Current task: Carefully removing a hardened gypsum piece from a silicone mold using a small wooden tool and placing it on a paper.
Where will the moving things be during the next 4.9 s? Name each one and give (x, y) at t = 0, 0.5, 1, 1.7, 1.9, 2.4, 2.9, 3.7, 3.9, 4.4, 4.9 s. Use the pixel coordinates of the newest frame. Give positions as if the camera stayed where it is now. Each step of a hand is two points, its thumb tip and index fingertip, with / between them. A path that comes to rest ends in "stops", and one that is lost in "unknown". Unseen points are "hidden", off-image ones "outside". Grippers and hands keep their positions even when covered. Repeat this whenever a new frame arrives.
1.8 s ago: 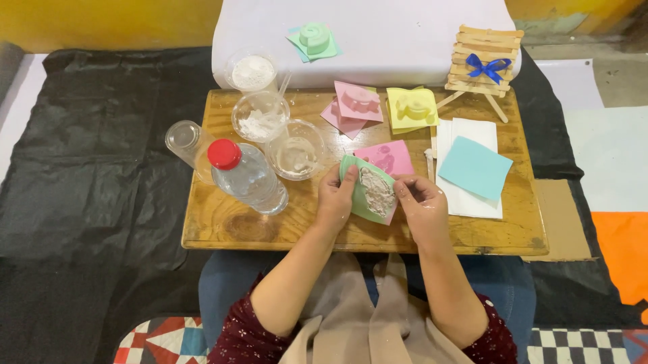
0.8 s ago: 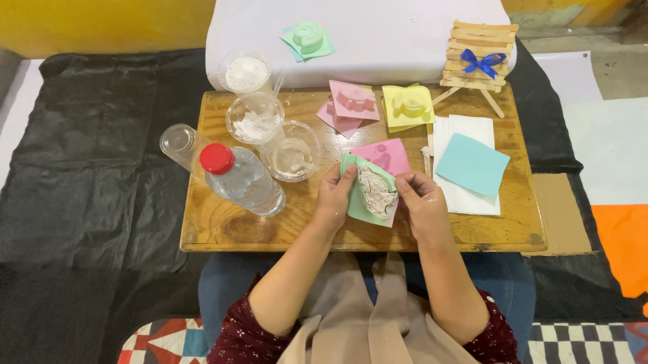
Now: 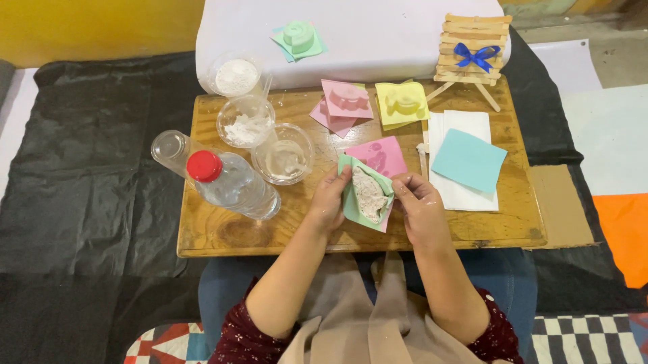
green silicone fish mold: (366, 192) (364, 193) (364, 193) (363, 190) (364, 191) (363, 189) (358, 191) (356, 185) (354, 180) (353, 179) (363, 177)
white gypsum fish cast: (370, 193) (368, 194) (369, 193) (370, 190) (373, 190) (373, 189) (367, 191) (364, 183) (361, 176) (360, 174) (371, 170)
left hand: (352, 164)/(360, 163) (351, 164)/(360, 162) (352, 163)/(359, 164) (349, 164)/(355, 169) (349, 165)/(356, 170) (348, 165)/(354, 168) (348, 161)/(352, 166) (341, 159)/(346, 160) (333, 161)/(338, 159) (331, 164)/(334, 152) (353, 169)/(350, 155)
right hand: (394, 179)/(392, 186) (391, 179)/(388, 186) (389, 180)/(387, 187) (388, 176)/(385, 180) (388, 174)/(386, 179) (386, 177)/(385, 165) (388, 186)/(374, 180) (397, 171)/(401, 168) (409, 173)/(401, 164) (382, 188)/(381, 182) (394, 184)/(397, 182)

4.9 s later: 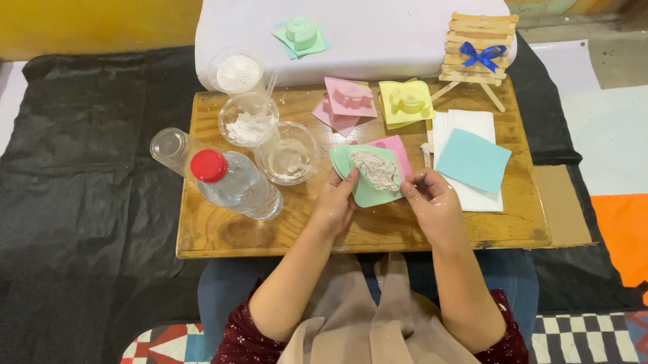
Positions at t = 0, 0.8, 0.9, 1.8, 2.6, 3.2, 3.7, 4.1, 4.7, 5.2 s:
right hand: (399, 183)/(403, 182) (403, 180)/(404, 183) (402, 181)/(404, 183) (406, 182)/(406, 171) (384, 187)/(401, 168) (411, 176)/(403, 171) (444, 163)/(438, 173) (440, 162)/(434, 173) (397, 166)/(397, 159) (385, 183)/(393, 175)

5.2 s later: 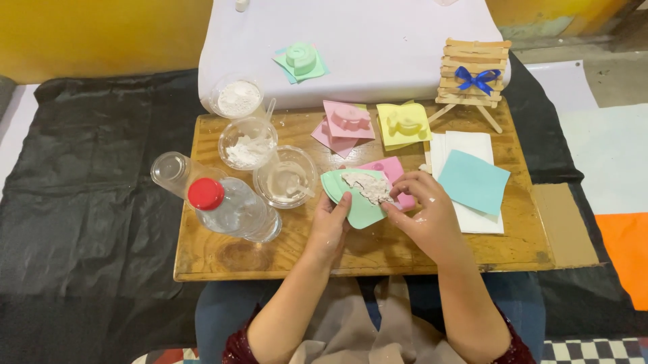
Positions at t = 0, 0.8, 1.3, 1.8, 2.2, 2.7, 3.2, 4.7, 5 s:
small gypsum fragment: hidden (425, 175) (399, 192) (398, 194) hidden hidden hidden hidden hidden
left hand: (351, 191)/(344, 176) (345, 189)/(340, 175) (337, 186)/(333, 174) (349, 190)/(338, 174) (358, 201)/(343, 191) (359, 195)/(348, 191) (354, 195)/(347, 198) (358, 197)/(349, 202) (358, 199)/(349, 205)
right hand: (382, 208)/(390, 199) (435, 175)/(420, 180) (398, 196)/(405, 193) (404, 183)/(408, 178) (359, 205)/(368, 178) (355, 203)/(358, 180) (360, 202)/(360, 186) (362, 201)/(368, 190) (364, 200)/(371, 192)

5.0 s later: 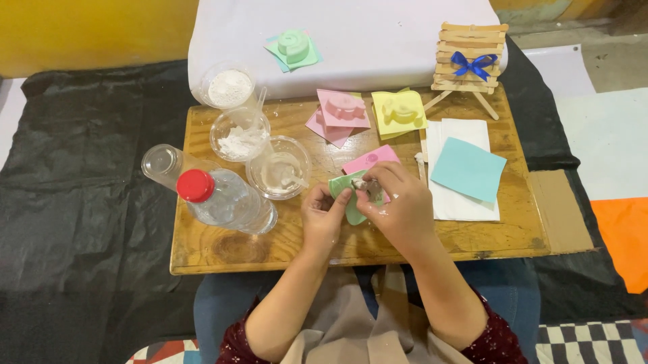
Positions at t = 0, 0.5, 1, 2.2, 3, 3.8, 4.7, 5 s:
left hand: (353, 189)/(344, 196) (352, 186)/(342, 193) (352, 188)/(343, 195) (343, 183)/(339, 186) (353, 188)/(353, 179) stops
right hand: (359, 190)/(365, 182) (362, 191)/(363, 184) (362, 191)/(364, 184) (384, 184)/(380, 178) (391, 181)/(387, 186) (386, 177)/(380, 182) (370, 197)/(373, 181) (370, 198)/(375, 184)

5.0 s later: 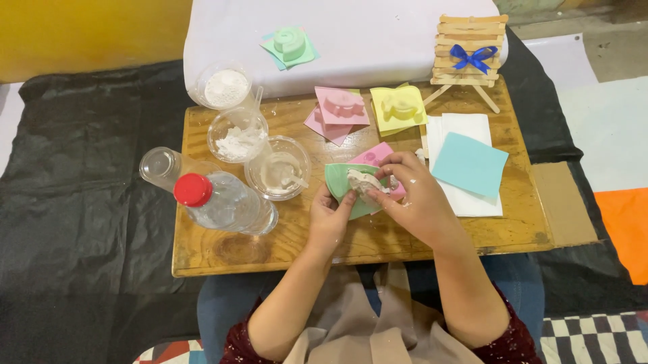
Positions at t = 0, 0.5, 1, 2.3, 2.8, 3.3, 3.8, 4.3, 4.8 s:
green silicone fish mold: (352, 189) (353, 189) (353, 191) (358, 195) (361, 196) stops
white gypsum fish cast: (367, 184) (366, 183) (367, 183) (366, 186) (373, 187) (376, 190) (378, 193) (383, 198) (373, 186)
left hand: (358, 191)/(350, 180) (357, 191)/(350, 178) (356, 192)/(349, 182) (360, 194)/(355, 181) (362, 195)/(360, 184) (362, 194)/(359, 184) (364, 196)/(359, 191) (364, 195)/(359, 192) (358, 190)/(355, 187)
right hand: (370, 195)/(376, 181) (364, 196)/(376, 182) (363, 195)/(371, 182) (372, 192)/(375, 184) (359, 202)/(366, 185) (368, 196)/(371, 185) (368, 189)/(372, 183) (367, 189)/(371, 187) (361, 196)/(364, 177)

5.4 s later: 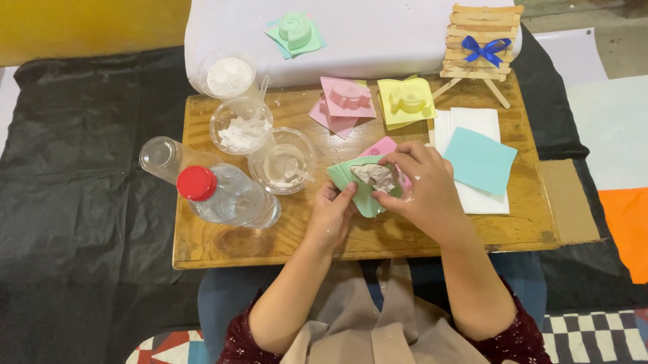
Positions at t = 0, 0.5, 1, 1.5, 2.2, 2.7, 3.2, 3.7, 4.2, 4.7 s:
white gypsum fish cast: (375, 177) (376, 177) (382, 179) (395, 161) (439, 162) (408, 178) (390, 185) (391, 205) (386, 194) (374, 183)
left hand: (356, 181)/(351, 182) (359, 181)/(352, 180) (367, 185)/(357, 180) (365, 186)/(357, 177) (350, 190)/(328, 165) (382, 219)/(330, 174) (380, 206)/(383, 185) (379, 198)/(380, 198) (376, 197)/(371, 193) (366, 197)/(360, 191)
right hand: (376, 196)/(381, 166) (376, 193)/(381, 168) (382, 195)/(388, 169) (398, 185)/(396, 164) (458, 175)/(418, 149) (427, 158)/(396, 179) (402, 162)/(381, 186) (393, 178)/(383, 203) (422, 172)/(434, 181) (420, 203)/(422, 196)

